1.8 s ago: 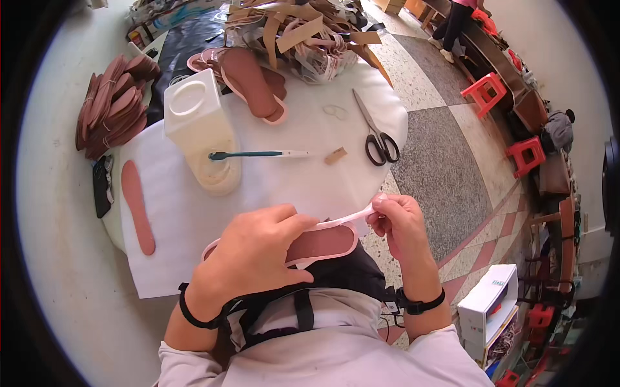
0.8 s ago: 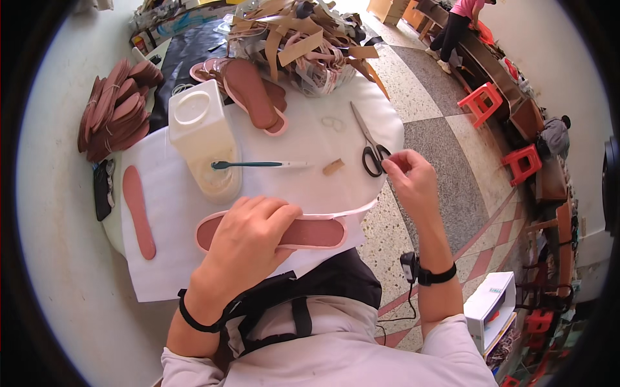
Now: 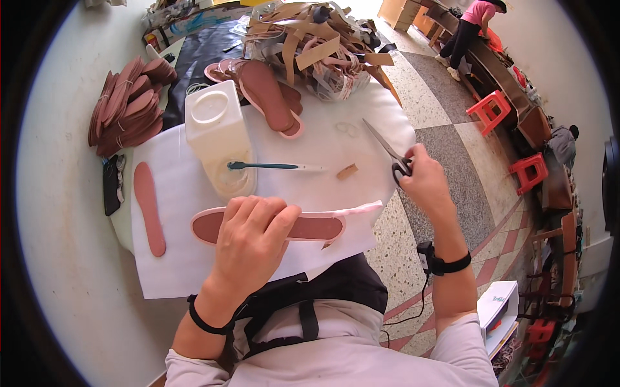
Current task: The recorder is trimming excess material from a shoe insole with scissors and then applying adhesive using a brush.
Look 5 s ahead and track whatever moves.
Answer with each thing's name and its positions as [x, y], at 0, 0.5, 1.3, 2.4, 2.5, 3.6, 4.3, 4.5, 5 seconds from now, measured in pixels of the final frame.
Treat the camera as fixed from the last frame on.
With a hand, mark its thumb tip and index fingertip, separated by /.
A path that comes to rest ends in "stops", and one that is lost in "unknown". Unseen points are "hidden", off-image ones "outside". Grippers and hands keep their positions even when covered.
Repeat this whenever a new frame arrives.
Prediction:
black-handled scissors: [396, 158] [404, 252] [367, 242] [371, 242] [370, 243] [372, 241] [367, 240] stops
pink edging strip offcut: [363, 208] [346, 194] [356, 207] [363, 216] [364, 216] [369, 214] [361, 207] [359, 207] [354, 206]
left hand: [282, 232]/[295, 211] [268, 231]/[280, 204] [280, 231]/[298, 213] [287, 231]/[299, 215] stops
right hand: [403, 175]/[412, 159] [415, 293]/[421, 263] [378, 288]/[393, 260] [387, 279]/[409, 260] [387, 278]/[410, 260] [387, 278]/[409, 259] [380, 278]/[405, 260] [378, 276]/[404, 261] [375, 269]/[398, 258]

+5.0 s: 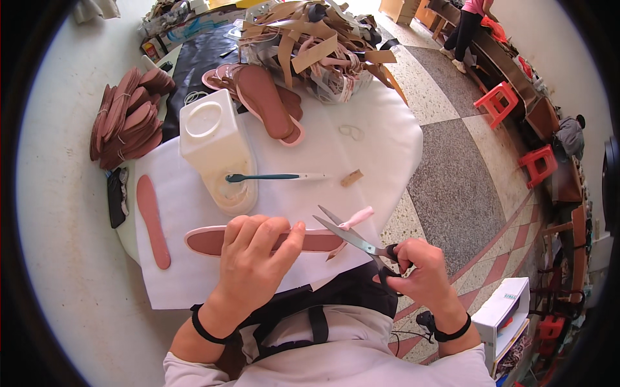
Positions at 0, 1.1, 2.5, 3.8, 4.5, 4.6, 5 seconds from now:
brown insole with pink edging: [264, 241] [265, 240] [269, 244] [264, 240] [243, 243] [240, 242] [247, 247]
black-handled scissors: [369, 249] [361, 248] [359, 250] [374, 239] [395, 149] [390, 148] [380, 151]
pink edging strip offcut: [358, 217] [343, 213] [343, 223] [335, 196] stops
left hand: [288, 241]/[299, 228] [286, 244]/[295, 229] [291, 247]/[300, 236] [282, 242]/[290, 229] [253, 252]/[256, 226] [253, 250]/[258, 225] [264, 254]/[273, 228]
right hand: [382, 277]/[406, 266] [368, 283]/[398, 263] [368, 287]/[400, 260] [376, 274]/[407, 252] [396, 167]/[410, 156] [391, 165]/[403, 154] [333, 234]/[324, 208]

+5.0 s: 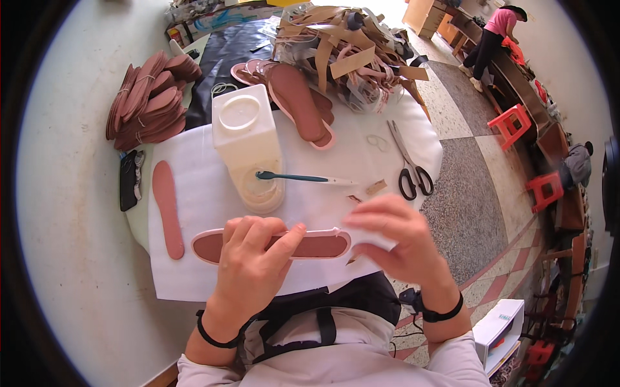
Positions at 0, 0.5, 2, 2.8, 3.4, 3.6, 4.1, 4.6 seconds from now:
brown insole with pink edging: [271, 245] [283, 259] [294, 240] [310, 241] [306, 245] [308, 246] [312, 244] [313, 228]
left hand: [286, 253]/[302, 228] [298, 270]/[310, 243] [266, 234]/[269, 231] [294, 239]/[298, 234] [285, 229]/[287, 232] [291, 230]/[293, 234] [294, 229]/[297, 222] [328, 234]/[328, 218]
right hand: [359, 239]/[354, 213] [349, 251]/[345, 241] [346, 226]/[341, 226] [345, 231]/[342, 231] [334, 235]/[331, 235] [330, 234]/[327, 236] [332, 231]/[326, 232] [341, 206]/[327, 207]

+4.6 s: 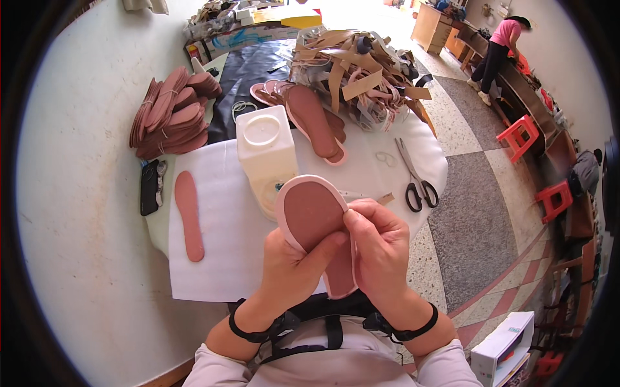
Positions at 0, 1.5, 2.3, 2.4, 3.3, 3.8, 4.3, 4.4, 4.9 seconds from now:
brown insole with pink edging: [325, 232] [335, 251] [281, 237] [281, 239] [288, 238] [294, 239] [313, 248] [316, 250] [328, 258]
left hand: [338, 238]/[338, 224] [322, 279]/[326, 252] [322, 246]/[321, 231] [323, 248]/[322, 233] [330, 257]/[330, 239] [336, 264]/[338, 245] [346, 282]/[352, 261] [347, 284]/[351, 264] [353, 299]/[359, 277]
right hand: [349, 213]/[337, 214] [380, 199]/[369, 199] [364, 231]/[358, 232] [363, 233]/[359, 234] [363, 239]/[356, 241] [357, 245]/[352, 248] [351, 252]/[345, 257] stops

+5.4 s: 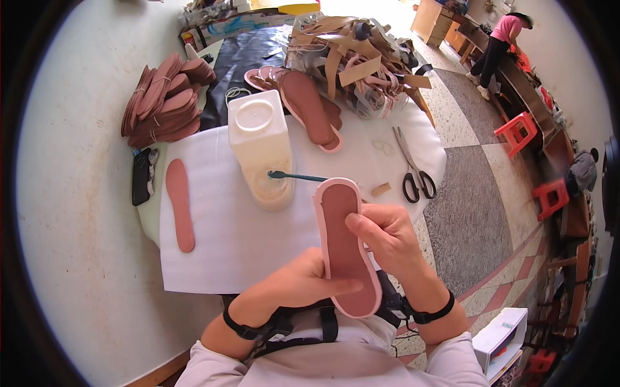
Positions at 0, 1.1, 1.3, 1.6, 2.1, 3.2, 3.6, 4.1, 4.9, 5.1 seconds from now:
brown insole with pink edging: [345, 248] [341, 259] [340, 259] [342, 259] [304, 235] [301, 234] [301, 233] [290, 227] [273, 234] [270, 233]
left hand: [359, 280]/[361, 269] [359, 265]/[359, 276] [360, 267]/[360, 277] [362, 265]/[361, 275] [310, 209]/[326, 216] [311, 215]/[325, 221] [307, 212]/[320, 220] [294, 205]/[309, 216] [264, 206]/[283, 217] [261, 207]/[281, 217]
right hand: [348, 218]/[346, 233] [354, 212]/[347, 213] [353, 207]/[348, 211] [351, 215]/[344, 209] [355, 228]/[349, 218] [325, 248]/[321, 246] [324, 247]/[323, 248] [325, 252]/[323, 253] [320, 257]/[316, 261] [319, 255]/[313, 258]

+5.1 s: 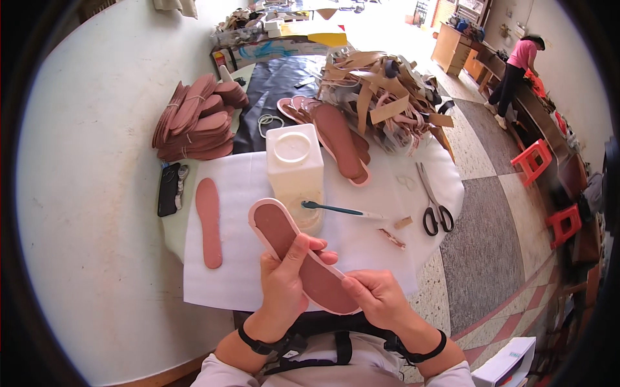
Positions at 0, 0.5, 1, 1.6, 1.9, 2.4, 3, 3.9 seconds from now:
brown insole with pink edging: [301, 258] [301, 255] [298, 256] [305, 256] [306, 260] [310, 251] [315, 248] [345, 267]
left hand: [298, 234]/[314, 244] [295, 230]/[312, 240] [288, 228]/[305, 239] [290, 224]/[308, 232] [296, 229]/[312, 242] [333, 246]/[333, 234] [301, 240]/[302, 215] [344, 269]/[334, 254]
right hand: [344, 281]/[338, 284] [347, 283]/[342, 291] [387, 270]/[368, 277] [385, 272]/[373, 266] [349, 279]/[349, 283] [355, 272]/[351, 278] [373, 270]/[369, 282] [371, 274]/[361, 278]

